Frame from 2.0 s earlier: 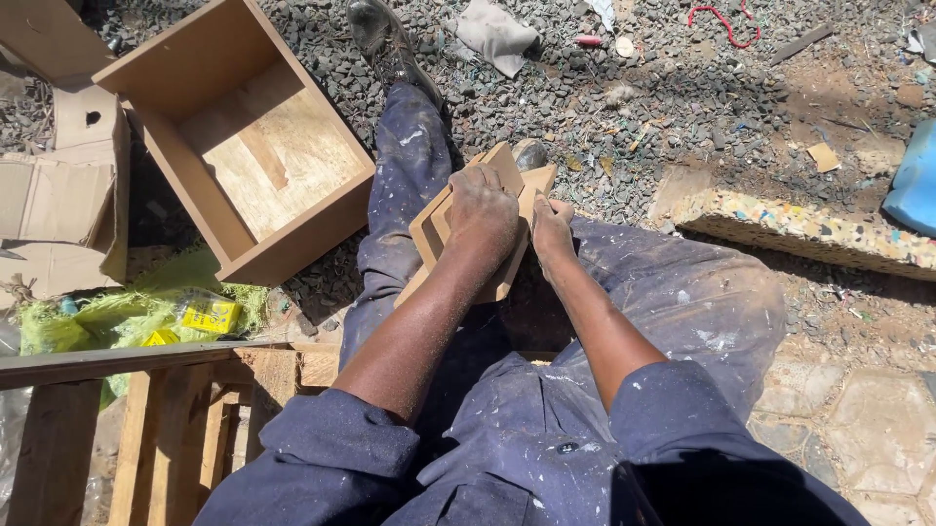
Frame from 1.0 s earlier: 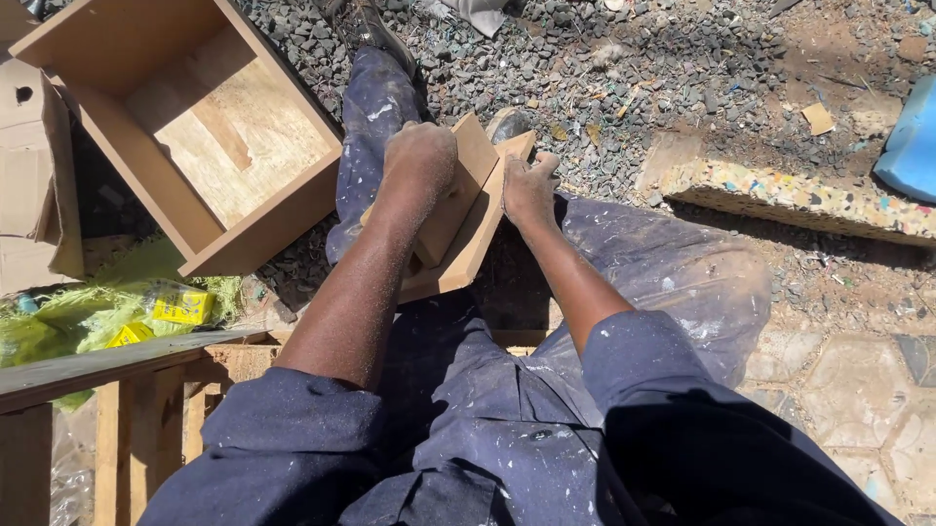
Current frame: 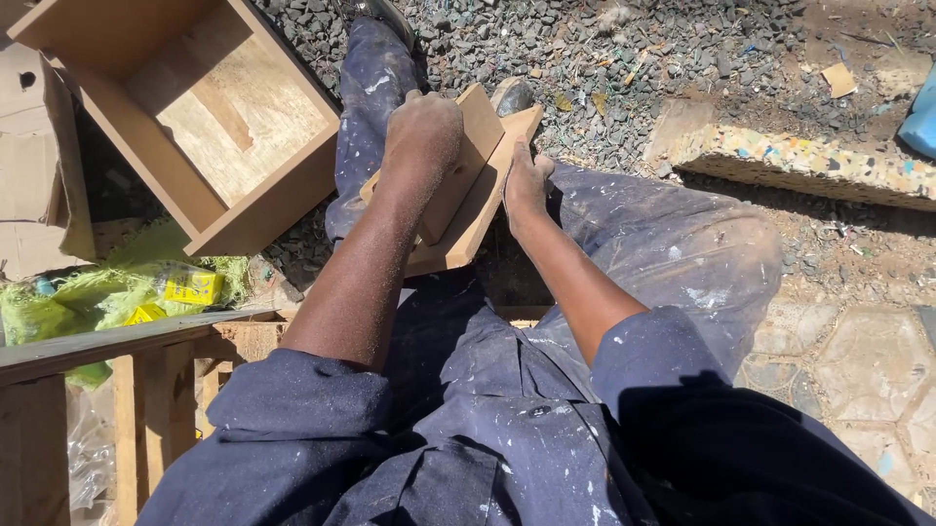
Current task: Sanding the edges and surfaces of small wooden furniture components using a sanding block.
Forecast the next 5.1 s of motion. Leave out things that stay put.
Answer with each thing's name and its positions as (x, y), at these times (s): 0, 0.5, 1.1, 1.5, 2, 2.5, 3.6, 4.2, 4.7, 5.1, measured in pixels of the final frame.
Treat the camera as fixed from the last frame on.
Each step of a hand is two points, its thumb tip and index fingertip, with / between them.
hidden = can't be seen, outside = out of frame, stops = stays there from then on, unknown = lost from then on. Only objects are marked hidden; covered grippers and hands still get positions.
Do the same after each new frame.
small wooden furniture component: (461, 181) (457, 192) (422, 191) (414, 189) (388, 186) (389, 184) (412, 180) (416, 186) stops
folded dark sandpaper: hidden (493, 236) (486, 202) (502, 198) (467, 179) (450, 197) (456, 225) (475, 183) (428, 209) (430, 205)
left hand: (446, 157)/(442, 133) (453, 149)/(446, 145) (474, 272)/(459, 234) (439, 253)/(435, 210) (416, 215)/(403, 190) (413, 220)/(406, 190) (435, 221)/(417, 210) (431, 219)/(412, 204) (431, 221)/(419, 219) (439, 232)/(424, 225)
right hand: (522, 142)/(536, 159) (492, 168)/(501, 186) (470, 157)/(478, 155) (483, 179)/(532, 122) (470, 195)/(461, 149) (458, 220)/(437, 159) (478, 242)/(452, 175) (499, 208)/(470, 145) (462, 227)/(411, 162) (464, 218)/(415, 160)

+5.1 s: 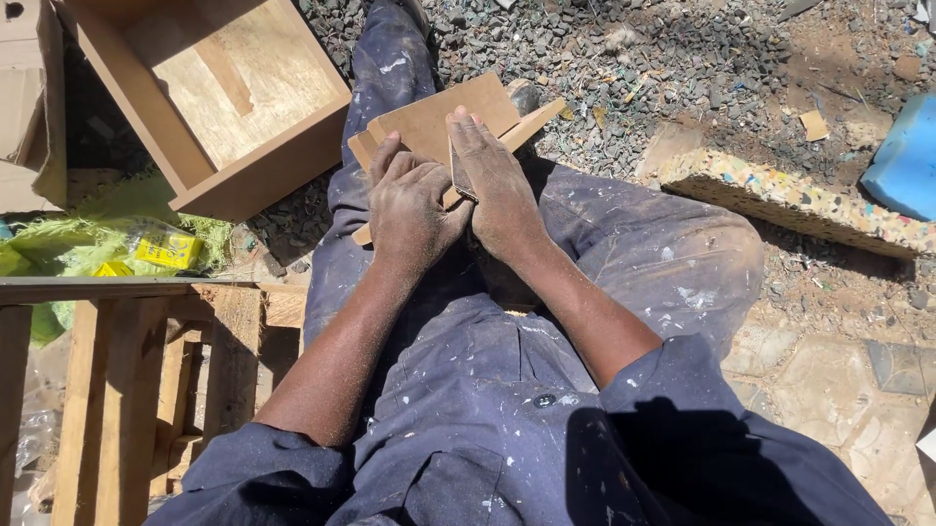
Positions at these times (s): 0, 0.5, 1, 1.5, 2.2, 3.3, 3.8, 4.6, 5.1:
folded dark sandpaper: (459, 169) (515, 150) (462, 153) (463, 172) (532, 156) (487, 211) (511, 188) (486, 181) (482, 191)
left hand: (466, 193)/(454, 183) (479, 204)/(457, 165) (482, 190)/(453, 168) (460, 169)/(451, 172) (469, 180)/(451, 174) (466, 188)/(459, 174) (461, 193)/(456, 173) (465, 201)/(460, 178) (463, 202)/(458, 180)
right hand: (487, 189)/(454, 122) (532, 151)/(501, 141) (482, 203)/(461, 125) (468, 184)/(459, 135) (542, 135)/(531, 141) (464, 181)/(494, 159) (486, 167)/(516, 145) (469, 203)/(479, 145) (459, 228)/(476, 151)

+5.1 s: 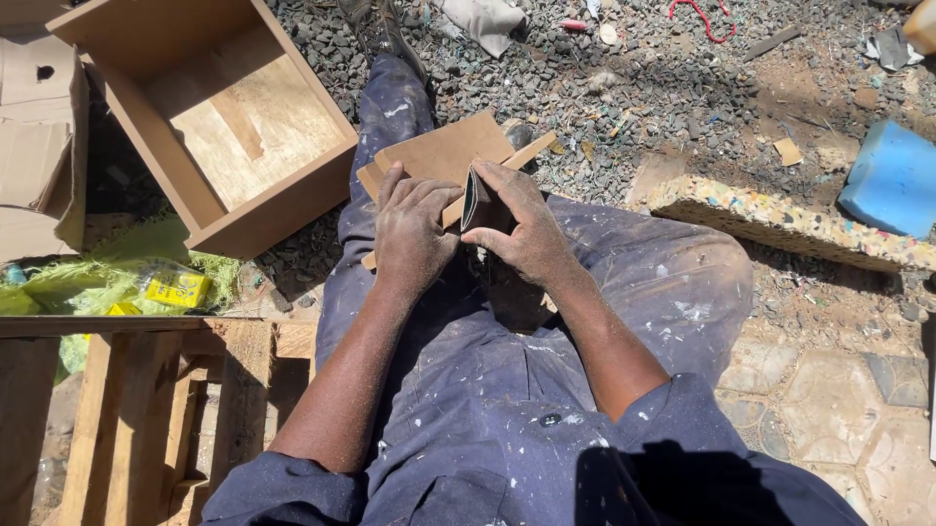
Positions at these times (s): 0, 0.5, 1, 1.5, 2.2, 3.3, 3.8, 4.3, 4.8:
folded dark sandpaper: (481, 205) (462, 217) (472, 216) (489, 207) (466, 224) (490, 204) (489, 208) stops
left hand: (462, 217)/(457, 196) (464, 218)/(453, 199) (443, 237)/(462, 192) (457, 225)/(460, 192) (454, 233)/(459, 197) stops
right hand: (460, 241)/(474, 168) (449, 255)/(451, 183) (456, 252)/(467, 180) (469, 238)/(486, 172) (451, 258)/(460, 190) (467, 231)/(494, 171) (464, 232)/(489, 172) (465, 235)/(492, 179) (466, 232)/(495, 178)

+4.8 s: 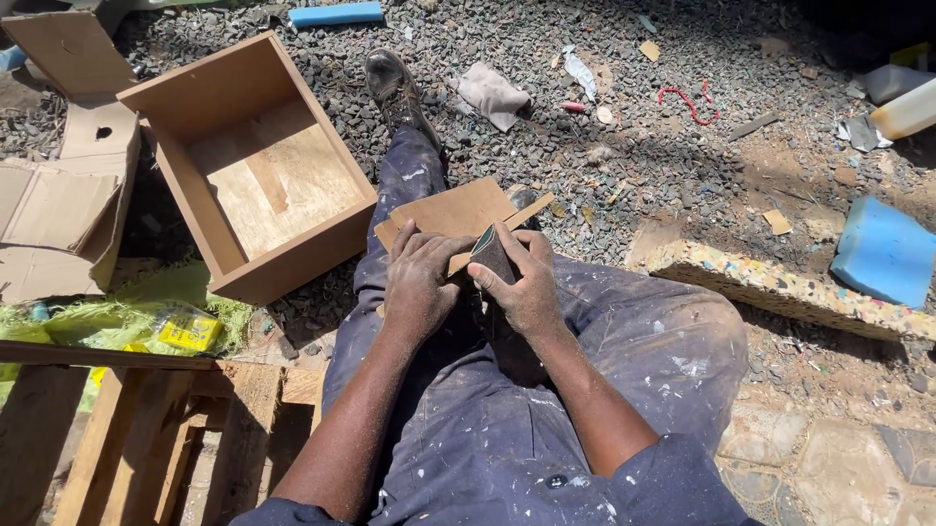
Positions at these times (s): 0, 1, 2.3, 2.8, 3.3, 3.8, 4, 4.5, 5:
folded dark sandpaper: (490, 257) (466, 268) (487, 251) (464, 258) (495, 237) (465, 268) (494, 254) (482, 282) (492, 269)
right hand: (469, 273)/(497, 226) (441, 299)/(467, 235) (464, 265)/(487, 219) (440, 287)/(467, 222) (478, 246)/(502, 209) (442, 278)/(468, 230) (474, 252)/(493, 224) (455, 269)/(472, 237) (464, 246)/(485, 233)

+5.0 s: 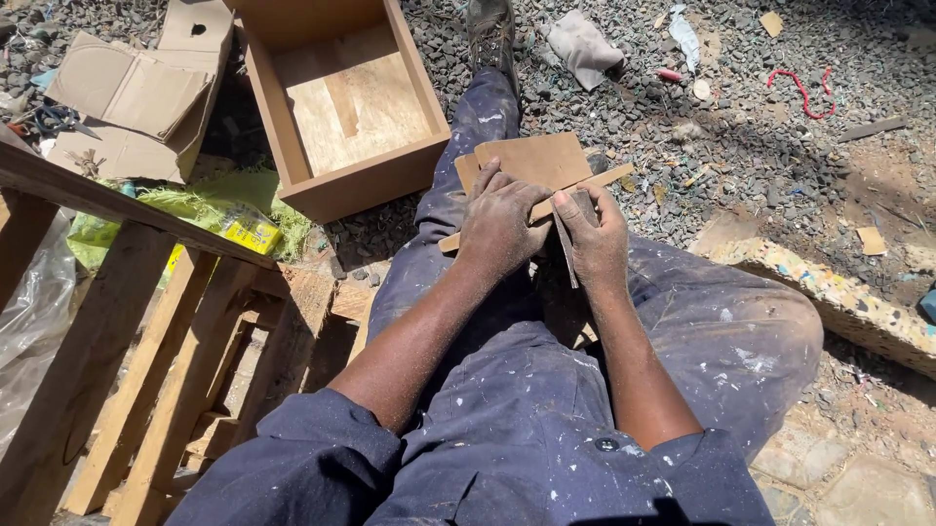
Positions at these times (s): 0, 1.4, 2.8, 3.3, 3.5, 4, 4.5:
small wooden furniture component: (534, 187) (541, 184) (545, 171) (554, 175) stops
folded dark sandpaper: (573, 228) (570, 232) (593, 212) (581, 231) (578, 213) (575, 233) (586, 225)
left hand: (540, 220)/(543, 197) (548, 221)/(555, 199) (553, 215)/(557, 193) (561, 218)/(557, 173) (552, 228)/(555, 182) (550, 227)/(556, 185) (555, 229)/(560, 166)
right hand: (552, 198)/(573, 190) (544, 212)/(573, 182) (578, 185)/(601, 169) (580, 192)/(602, 198) (552, 232)/(584, 191) (558, 304)/(584, 196) (593, 245)/(576, 203)

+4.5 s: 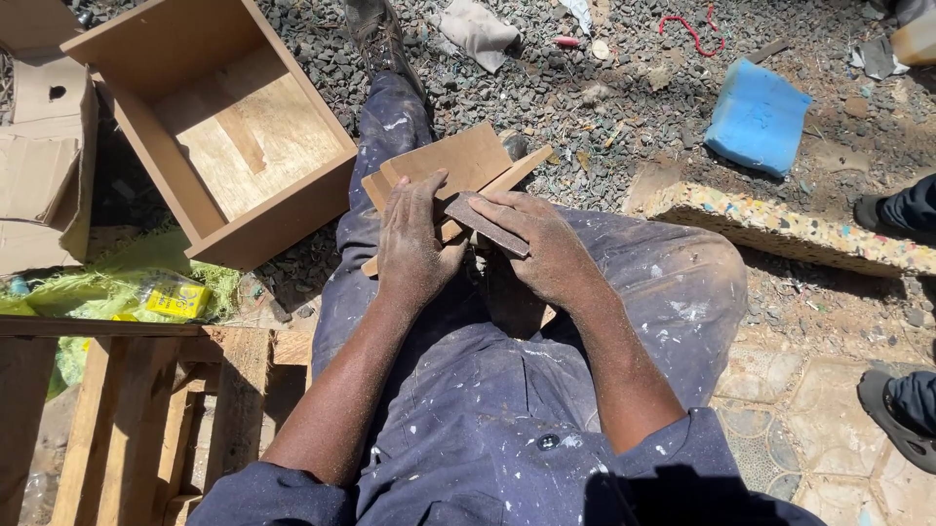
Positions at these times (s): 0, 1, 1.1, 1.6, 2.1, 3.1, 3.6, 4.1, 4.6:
small wooden furniture component: (450, 184) (449, 190) (448, 191) (444, 200) (441, 175) (430, 162) (423, 167) (429, 161) (435, 169)
folded dark sandpaper: (487, 225) (485, 212) (475, 231) (486, 212) (473, 200) (416, 192) (455, 170) (426, 186) (488, 168)
left hand: (463, 234)/(444, 174) (468, 224)/(426, 166) (464, 227)/(427, 167) (470, 226)/(426, 171) (466, 215)/(419, 146) (394, 182)/(413, 175) (395, 183)/(411, 173) (412, 188)/(417, 176) (418, 196)/(422, 181)
right hand: (500, 242)/(471, 207) (527, 236)/(477, 199) (509, 256)/(453, 219) (531, 235)/(478, 202) (500, 233)/(460, 184) (421, 230)/(414, 175) (463, 197)/(457, 148) (452, 214)/(425, 162) (501, 200)/(496, 146)

